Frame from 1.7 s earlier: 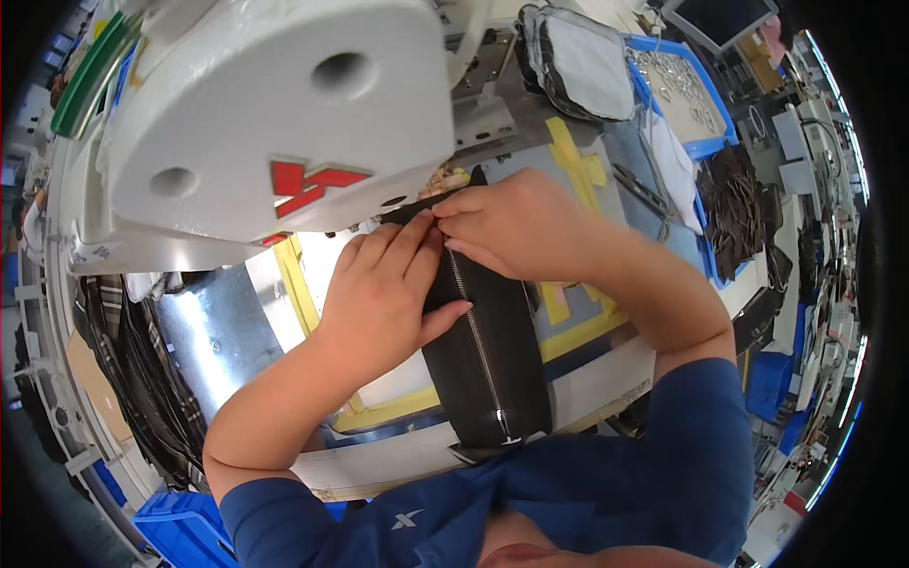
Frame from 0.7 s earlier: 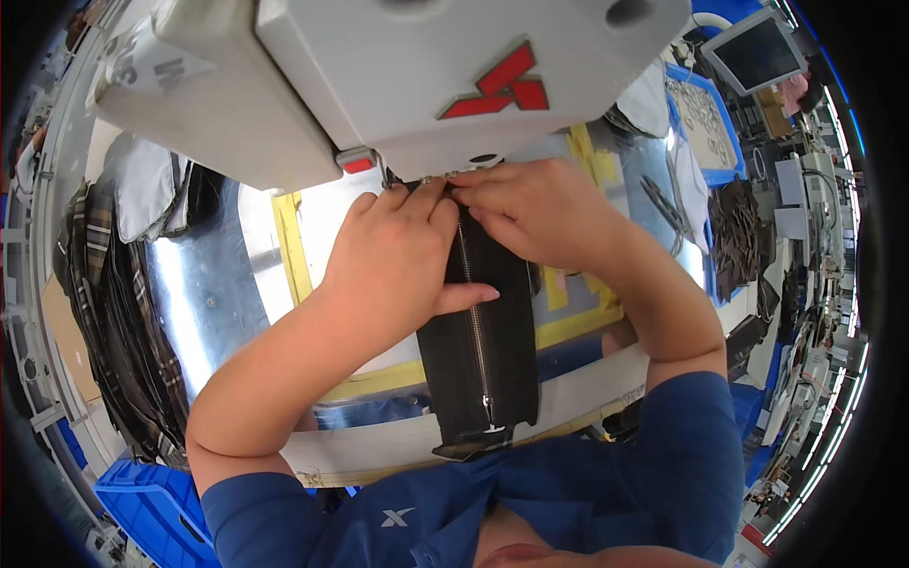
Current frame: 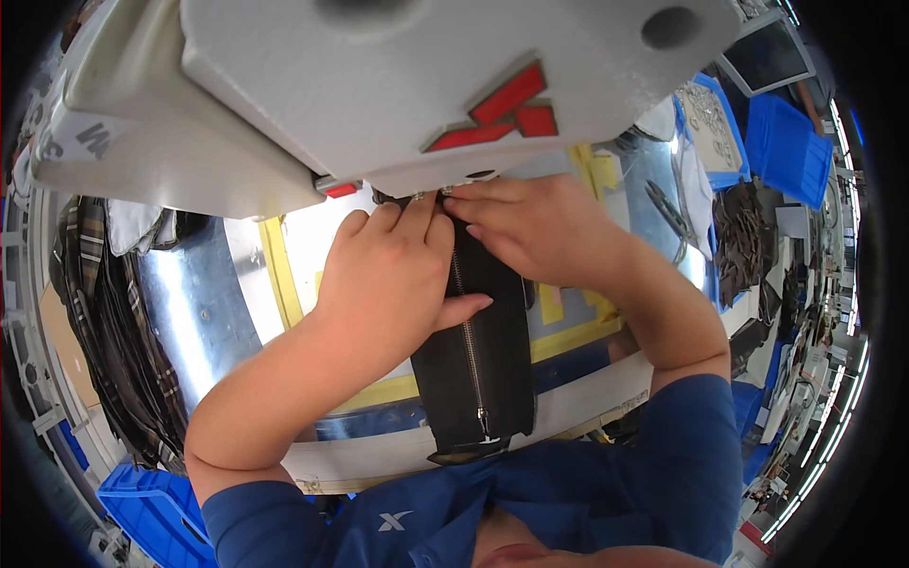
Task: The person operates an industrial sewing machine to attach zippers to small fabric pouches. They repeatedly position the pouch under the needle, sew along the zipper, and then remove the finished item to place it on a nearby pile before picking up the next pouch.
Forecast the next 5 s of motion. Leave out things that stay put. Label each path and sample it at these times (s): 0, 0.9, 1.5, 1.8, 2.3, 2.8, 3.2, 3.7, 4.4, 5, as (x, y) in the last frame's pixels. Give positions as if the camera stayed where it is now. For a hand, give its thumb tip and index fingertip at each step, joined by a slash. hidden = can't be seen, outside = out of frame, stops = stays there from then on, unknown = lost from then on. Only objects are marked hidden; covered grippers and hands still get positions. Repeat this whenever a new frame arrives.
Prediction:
long dark zipper panel with plaid lining: (469, 324) (492, 317) (500, 320) (499, 319) (503, 321) (503, 325) (501, 320) (497, 320) (473, 313) (467, 316)
silver metal D-ring: hidden hidden hidden (547, 168) (478, 209) hidden hidden hidden hidden hidden
left hand: (466, 308)/(430, 221) (470, 312)/(460, 214) (482, 307)/(484, 246) (487, 307)/(486, 233) (483, 315)/(473, 225) (483, 313)/(476, 217) (477, 310)/(472, 216) (476, 295)/(466, 210) (466, 278)/(436, 203) (463, 277)/(438, 202)
right hand: (481, 230)/(459, 209) (603, 131)/(595, 114) (698, 121)/(696, 118) (582, 179)/(549, 164) (503, 217)/(499, 209) (494, 190)/(489, 181) (511, 225)/(498, 201) (502, 216)/(493, 203) (476, 212)/(473, 200) (473, 231)/(464, 188)

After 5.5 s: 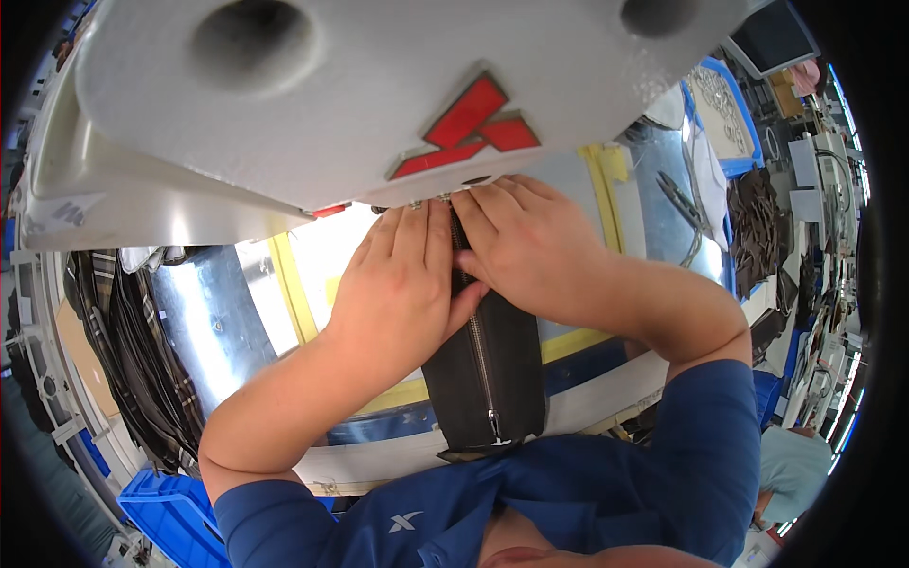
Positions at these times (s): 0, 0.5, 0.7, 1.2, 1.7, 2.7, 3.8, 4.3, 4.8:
long dark zipper panel with plaid lining: (476, 324) (482, 351) (481, 350) (481, 347) (478, 346) (474, 333) (507, 408) stops
small dark pouch with white backing: (145, 258) (145, 258) (145, 258) (145, 258) (145, 258) (110, 205) (517, 329) stops
left hand: (470, 292)/(439, 199) (490, 325)/(429, 201) (489, 321)/(431, 198) (475, 314)/(433, 194) (483, 309)/(436, 193) (122, 232)/(118, 227) (400, 264)/(409, 247) (431, 279)/(428, 262) (426, 277)/(429, 264)
right hand: (465, 260)/(462, 192) (460, 283)/(459, 193) (461, 284)/(461, 192) (459, 290)/(460, 191) (459, 282)/(463, 187) (446, 270)/(460, 177) (479, 257)/(470, 244) (483, 271)/(472, 261) (473, 274)/(466, 259)

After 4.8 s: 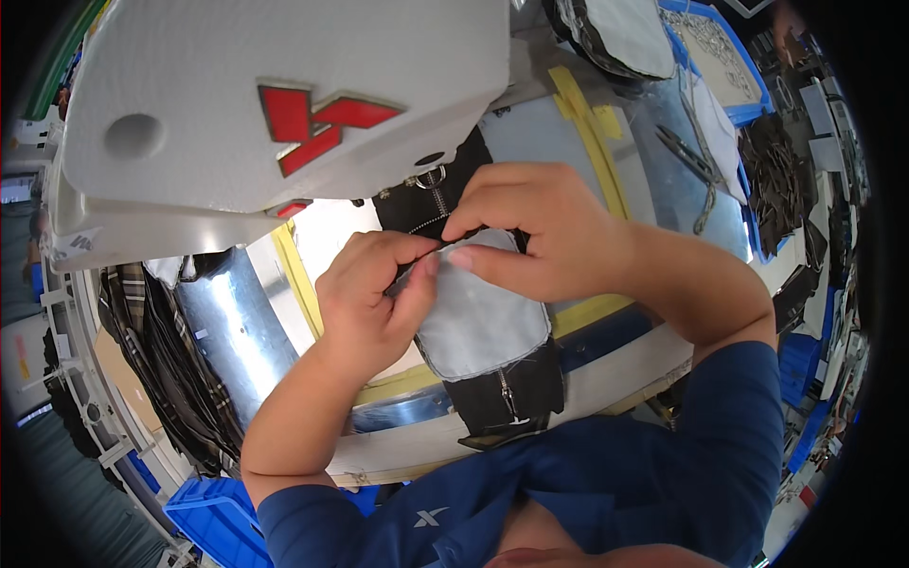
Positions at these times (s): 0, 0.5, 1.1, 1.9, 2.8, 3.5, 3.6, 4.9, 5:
long dark zipper panel with plaid lining: (503, 386) (503, 386) (503, 386) (503, 386) (503, 386) (503, 386) (503, 386) (503, 386) (489, 322)
small dark pouch with white backing: (479, 305) (484, 305) (480, 303) (457, 228) (463, 229) (465, 215) (464, 212) (482, 222) (472, 223)
left hand: (427, 262)/(427, 248) (433, 260)/(428, 245) (429, 249)/(420, 243) (375, 192)/(362, 166) (374, 185)/(359, 162) (380, 183)/(375, 161) (378, 184)/(374, 161) (456, 315)/(430, 253) (467, 306)/(446, 240)
right hand: (470, 253)/(461, 239) (466, 246)/(456, 237) (459, 237)/(463, 227) (447, 153)/(459, 146) (435, 149)/(457, 143) (450, 144)/(474, 141) (450, 145)/(473, 141) (462, 142)/(473, 140) (460, 142)/(472, 138)

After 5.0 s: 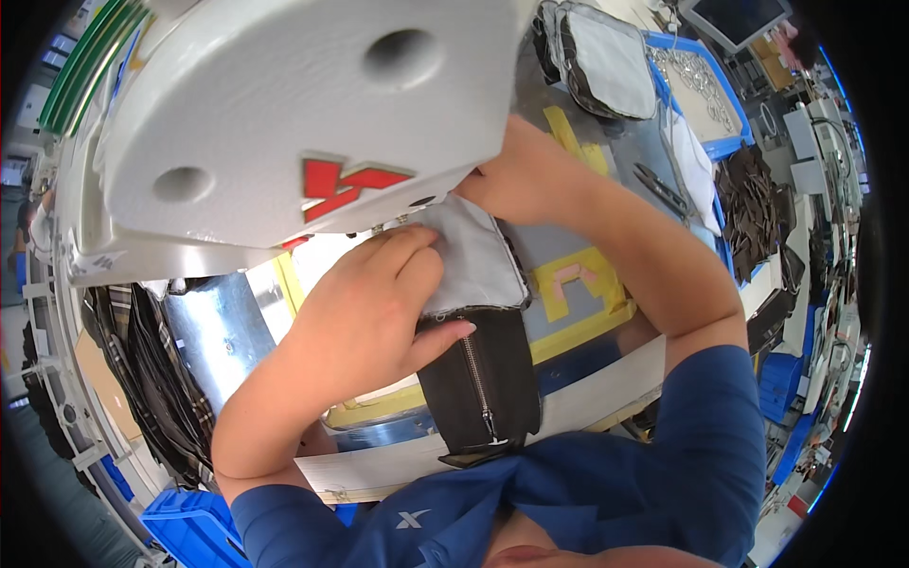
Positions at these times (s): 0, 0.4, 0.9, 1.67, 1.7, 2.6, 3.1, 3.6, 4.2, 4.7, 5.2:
long dark zipper panel with plaid lining: (473, 348) (469, 348) (457, 358) (459, 365) (459, 367) (478, 350) (495, 352) (399, 437) (622, 537) (388, 431) (477, 426)
small dark pouch with white backing: (462, 258) (462, 261) (439, 263) (432, 259) (429, 261) (448, 249) (472, 231) (162, 379) outside (503, 544) (509, 516)
silver metal D-ring: hidden hidden hidden hidden hidden hidden hidden (257, 400) outside (482, 527) (499, 491)
left hand: (450, 332)/(434, 270) (448, 330)/(454, 243) (438, 334)/(466, 247) (423, 331)/(459, 250) (423, 333)/(456, 250) (445, 331)/(482, 259) (479, 302)/(493, 259) (95, 399)/(73, 384) (518, 565)/(537, 547) (227, 408)/(182, 310) (461, 360)/(447, 302)
right hand: (449, 176)/(461, 172) (445, 175)/(458, 171) (446, 182)/(457, 185) (434, 187)/(446, 182) (432, 190)/(443, 185) (455, 177)/(468, 175) (474, 175)/(488, 170) (501, 400)/(503, 367) (612, 526)/(521, 472) (488, 473)/(458, 433) (473, 340)/(441, 281)

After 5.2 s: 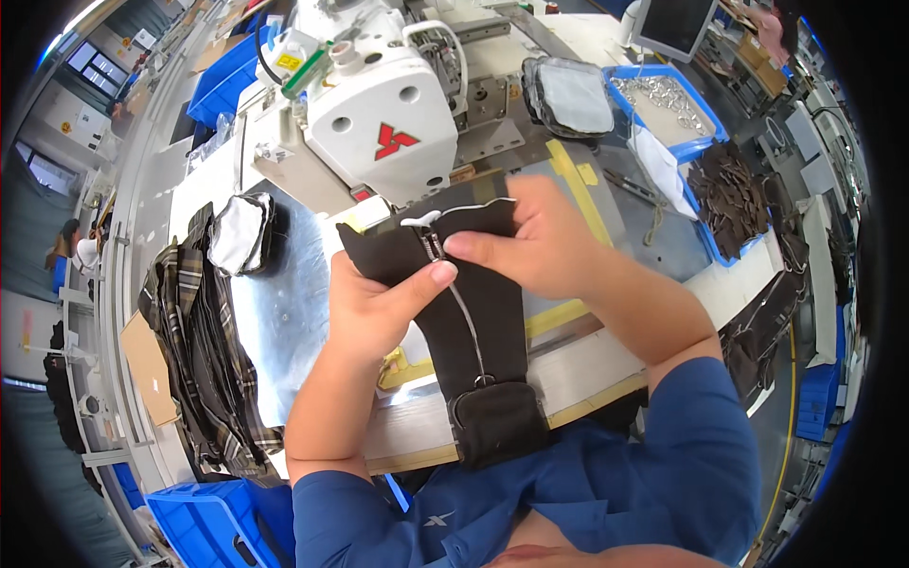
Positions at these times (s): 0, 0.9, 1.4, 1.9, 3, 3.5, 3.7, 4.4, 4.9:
long dark zipper panel with plaid lining: (457, 298) (486, 278) (473, 272) (467, 281) (445, 304) (441, 302) (438, 325) (457, 312) (462, 327)
small dark pouch with white backing: (498, 422) (511, 402) (515, 394) (517, 393) (505, 402) (492, 393) (491, 397) (481, 398) (482, 394)
silver metal D-ring: (484, 381) hidden hidden hidden hidden (476, 359) (475, 359) stops
left hand: (451, 268)/(441, 233) (472, 342)/(470, 309) (456, 351)/(482, 348) (454, 356)/(476, 355) (456, 364)/(472, 375) (458, 353)/(446, 345) (431, 388)/(408, 347) (421, 361)/(428, 335) (436, 342)/(426, 330)
right hand: (452, 239)/(435, 212) (495, 318)/(470, 252) (469, 305)/(462, 263) (466, 323)/(446, 280) (504, 327)/(494, 316) (488, 330)/(473, 312) (492, 347)/(483, 334) (489, 353)/(481, 343) (479, 332)/(473, 319)

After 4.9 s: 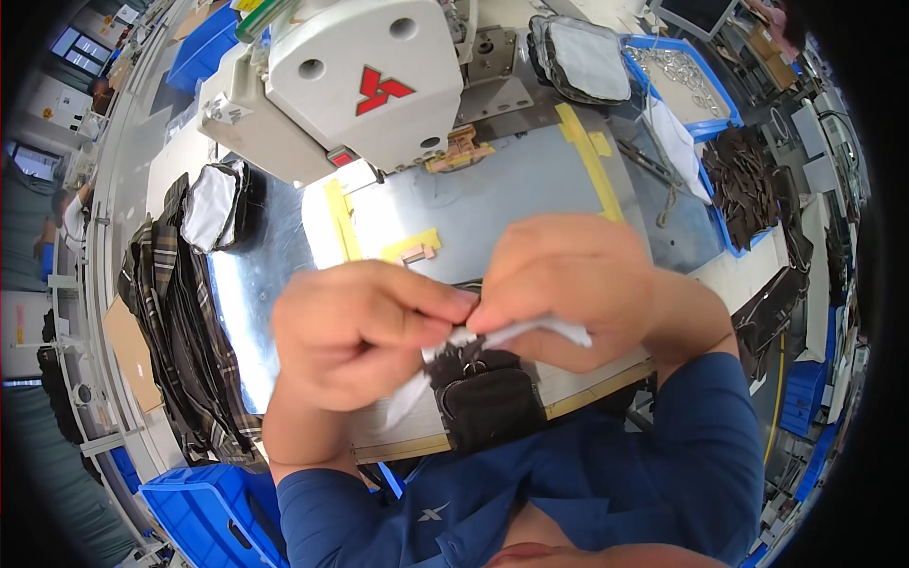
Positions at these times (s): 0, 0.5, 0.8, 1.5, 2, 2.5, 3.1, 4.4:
long dark zipper panel with plaid lining: (466, 327) (466, 317) (468, 337) (472, 282) (489, 280) (498, 275) (497, 268) (492, 278)
small dark pouch with white backing: (490, 409) (493, 410) (491, 408) (502, 420) (518, 420) (521, 408) (511, 384) (515, 402)
silver metal D-ring: (473, 365) (476, 367) (472, 367) (489, 378) (504, 382) (518, 372) (521, 359) (546, 374)
left hand: (435, 345)/(422, 328) (458, 296)/(448, 265) (463, 306)/(467, 277) (445, 186)/(439, 178) (487, 282)/(461, 192) (493, 282)/(458, 184) (497, 294)/(470, 191) (483, 287)/(457, 193)
right hand: (487, 332)/(481, 319) (481, 286)/(476, 263) (483, 306)/(484, 286) (463, 201)/(456, 198) (478, 193)/(498, 187) (481, 194)/(495, 162) (488, 269)/(481, 201) (635, 122)/(640, 120)

